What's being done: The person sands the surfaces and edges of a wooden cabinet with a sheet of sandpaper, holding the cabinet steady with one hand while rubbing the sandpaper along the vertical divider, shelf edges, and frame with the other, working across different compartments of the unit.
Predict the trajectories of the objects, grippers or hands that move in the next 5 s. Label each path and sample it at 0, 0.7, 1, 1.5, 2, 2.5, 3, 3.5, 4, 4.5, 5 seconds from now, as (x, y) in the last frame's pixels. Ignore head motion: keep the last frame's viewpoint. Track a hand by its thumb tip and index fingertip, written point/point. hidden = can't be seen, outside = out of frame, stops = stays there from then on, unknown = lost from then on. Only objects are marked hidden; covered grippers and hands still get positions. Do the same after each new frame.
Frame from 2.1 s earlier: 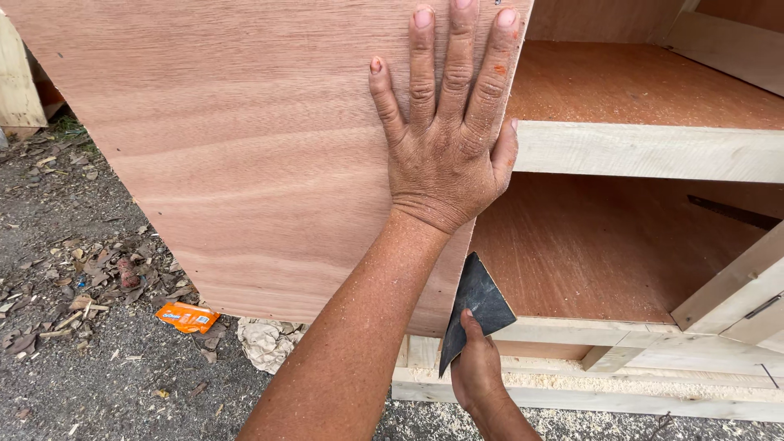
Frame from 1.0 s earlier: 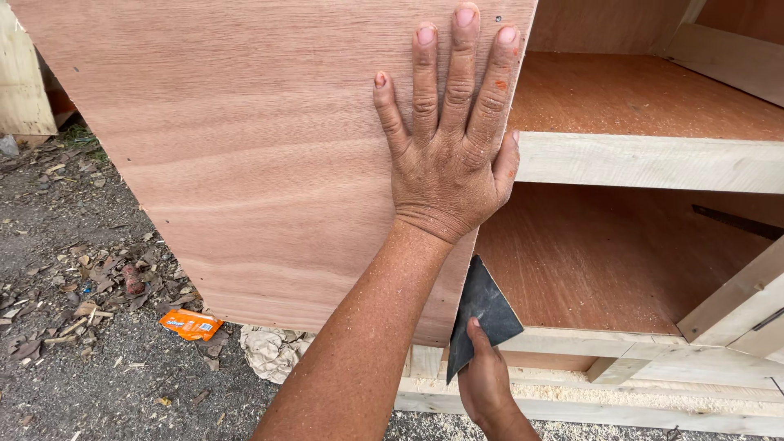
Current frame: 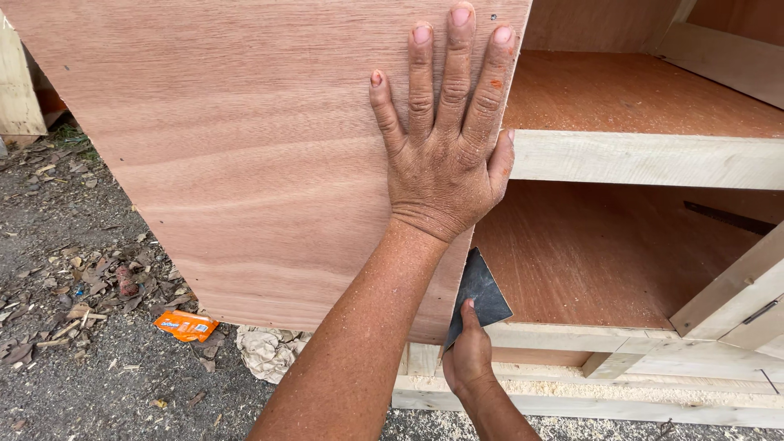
dark gray sandpaper sheet: (475, 300) (552, 276) (494, 338) (517, 342) (505, 342) (494, 340) (498, 341) (503, 335) (538, 336) (585, 331) (603, 331)
left hand: (501, 127)/(501, 41) (496, 131)/(493, 57) (531, 212)/(580, 155) (542, 243)/(564, 182) (562, 231)/(587, 159) (531, 196)/(556, 112) (528, 193)/(558, 113) (529, 192)/(560, 110) (526, 192)/(555, 114) (531, 187)/(548, 114) (526, 189)/(542, 115)
right hand: (469, 310)/(447, 311) (568, 279)/(557, 268) (464, 352)/(464, 305) (480, 355)/(482, 318) (476, 347)/(478, 314) (464, 354)/(457, 316) (478, 363)/(462, 326) (468, 356)/(457, 321) (518, 366)/(497, 324) (554, 339)/(541, 310) (568, 336)/(556, 310)

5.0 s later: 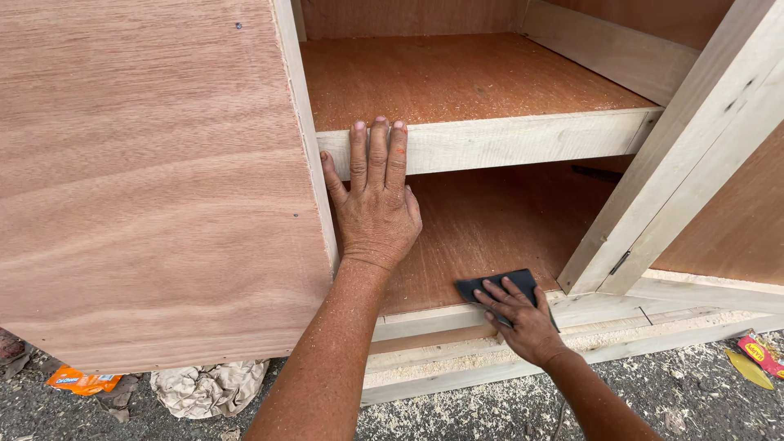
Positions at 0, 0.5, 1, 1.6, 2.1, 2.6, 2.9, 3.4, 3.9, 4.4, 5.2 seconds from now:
dark gray sandpaper sheet: (507, 300) (519, 302) (528, 299) (465, 311) (479, 311) (502, 311) (458, 311) (422, 323) (432, 323) (471, 309) (465, 304)
left hand: (405, 184)/(400, 111) (404, 183)/(398, 110) (407, 182)/(399, 108) (409, 186)/(401, 111) (408, 183)/(403, 110) (407, 185)/(403, 112) (403, 186)/(408, 112) (404, 189)/(412, 112) (406, 185)/(417, 108) (410, 187)/(419, 113) (409, 189)/(411, 113)
right hand: (478, 311)/(467, 288) (478, 311)/(469, 285) (488, 305)/(483, 282) (438, 318)/(438, 295) (453, 313)/(453, 284) (470, 309)/(472, 286) (437, 327)/(430, 299) (415, 340)/(398, 304) (415, 330)/(404, 297) (448, 316)/(441, 287) (441, 319)/(437, 280)

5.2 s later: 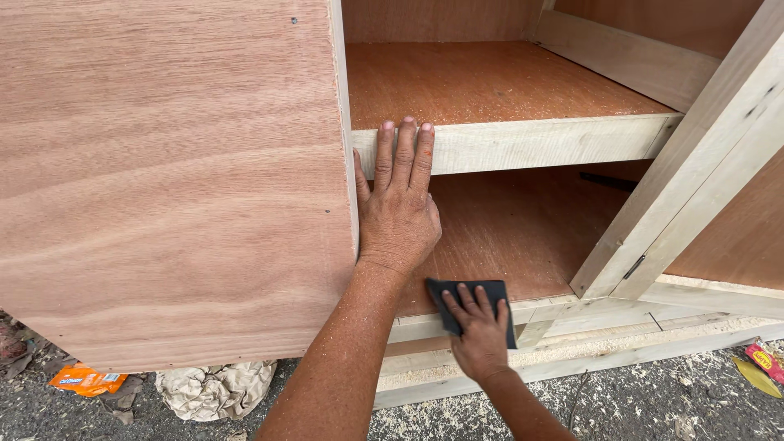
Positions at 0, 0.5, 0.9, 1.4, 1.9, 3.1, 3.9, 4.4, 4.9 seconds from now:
dark gray sandpaper sheet: (472, 310) (477, 311) (499, 308) (405, 247) (402, 260) (404, 251) (406, 198) (401, 151) (449, 104)
left hand: (423, 193)/(428, 119) (422, 198)/(420, 127) (430, 232)/(430, 185) (408, 207)/(409, 172) (409, 204)/(416, 155) (372, 197)/(357, 143) (372, 183)/(354, 124) (357, 104)/(354, 26) (329, 85)/outside
right hand: (448, 325)/(444, 286) (453, 322)/(450, 288) (472, 316)/(473, 283) (390, 249)/(367, 254) (387, 256)/(380, 253) (410, 232)/(374, 234) (417, 162)/(380, 158) (409, 107)/(375, 103) (498, 84)/(455, 77)

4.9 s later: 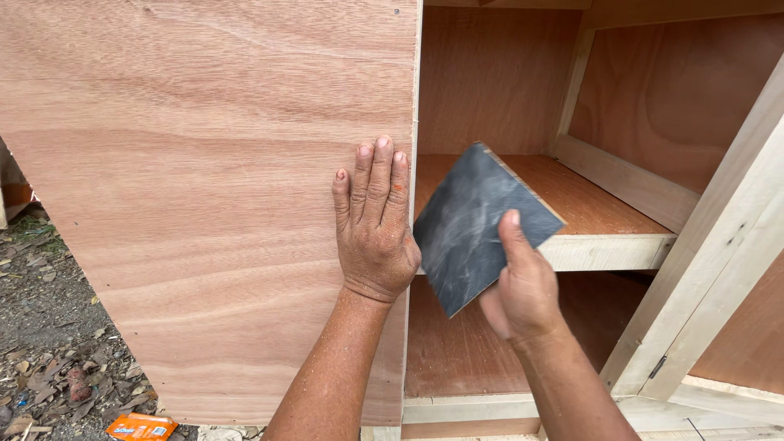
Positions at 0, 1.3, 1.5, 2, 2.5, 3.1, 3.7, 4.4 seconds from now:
dark gray sandpaper sheet: (480, 227) (562, 245) (487, 248) (593, 238) (538, 241) (481, 245) (466, 244) (481, 252)
left hand: (390, 211)/(400, 153) (404, 210)/(423, 161) (412, 208)/(428, 162) (399, 210)/(425, 174) (394, 210)/(420, 174) (405, 213)/(422, 176) (412, 210)/(418, 176) (407, 215)/(421, 178)
right hand: (518, 219)/(485, 205) (515, 251)/(502, 229) (455, 265)/(434, 232) (544, 247)/(541, 229) (517, 253)/(531, 227) (464, 264)/(469, 231) (456, 264)/(422, 225) (470, 278)/(433, 254)

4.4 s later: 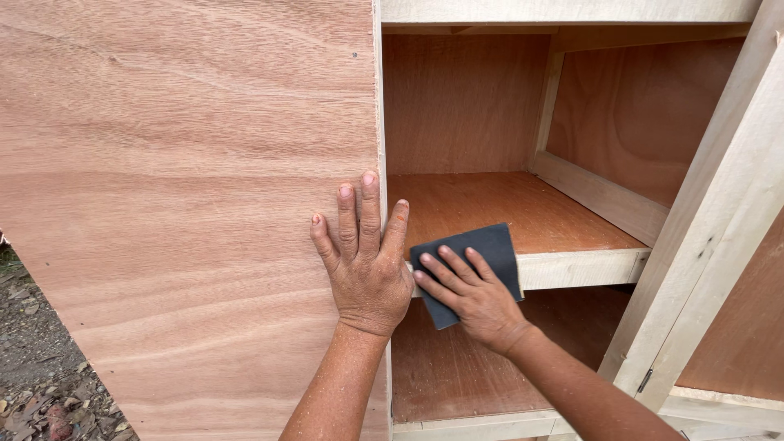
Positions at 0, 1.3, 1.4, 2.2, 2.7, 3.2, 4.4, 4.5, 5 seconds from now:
dark gray sandpaper sheet: (468, 272) (458, 282) (448, 282) (467, 285) (454, 285) (453, 283) (498, 272) (528, 277) (540, 273)
left hand: (390, 240)/(402, 204) (402, 238)/(412, 197) (402, 239)/(410, 197) (408, 236)/(413, 195) (410, 234)/(413, 192) (410, 238)/(412, 194) (402, 243)/(413, 195) (402, 241)/(414, 194) (393, 242)/(416, 198)
right hand: (459, 298)/(420, 276) (451, 324)/(423, 309) (445, 324)/(422, 308) (457, 324)/(422, 306) (460, 324)/(430, 307) (455, 319)/(429, 305) (475, 297)/(434, 275) (501, 303)/(464, 280) (512, 298)/(479, 268)

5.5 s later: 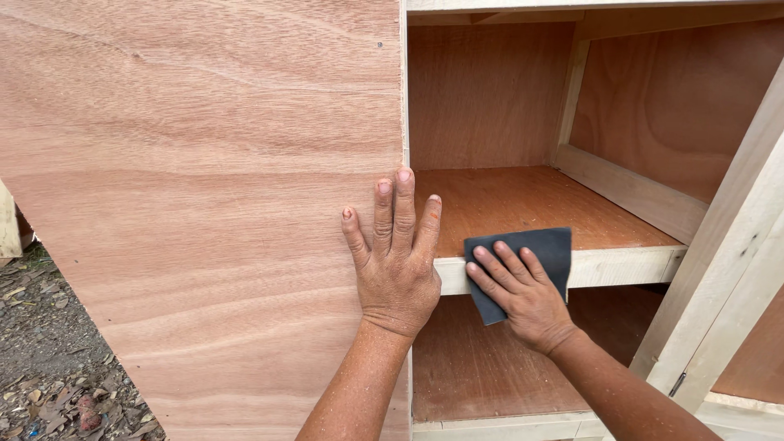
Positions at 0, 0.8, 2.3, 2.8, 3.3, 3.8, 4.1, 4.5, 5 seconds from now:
dark gray sandpaper sheet: (519, 272) (474, 286) (541, 269) (510, 263) (500, 265) (612, 246) (629, 244) (614, 259) (639, 251)
left hand: (419, 241)/(433, 200) (437, 244)/(435, 205) (415, 240)/(432, 202) (409, 239)/(428, 204) (416, 239)/(431, 204) (406, 239)/(431, 207) (402, 239)/(427, 208) (399, 235)/(426, 207) (405, 233)/(428, 203)
right hand: (493, 294)/(465, 262) (460, 313)/(432, 290) (514, 277)/(509, 240) (486, 282)/(471, 237) (488, 290)/(463, 244) (567, 259)/(575, 222) (573, 261)/(596, 217) (554, 276)/(585, 234) (593, 247)/(637, 229)

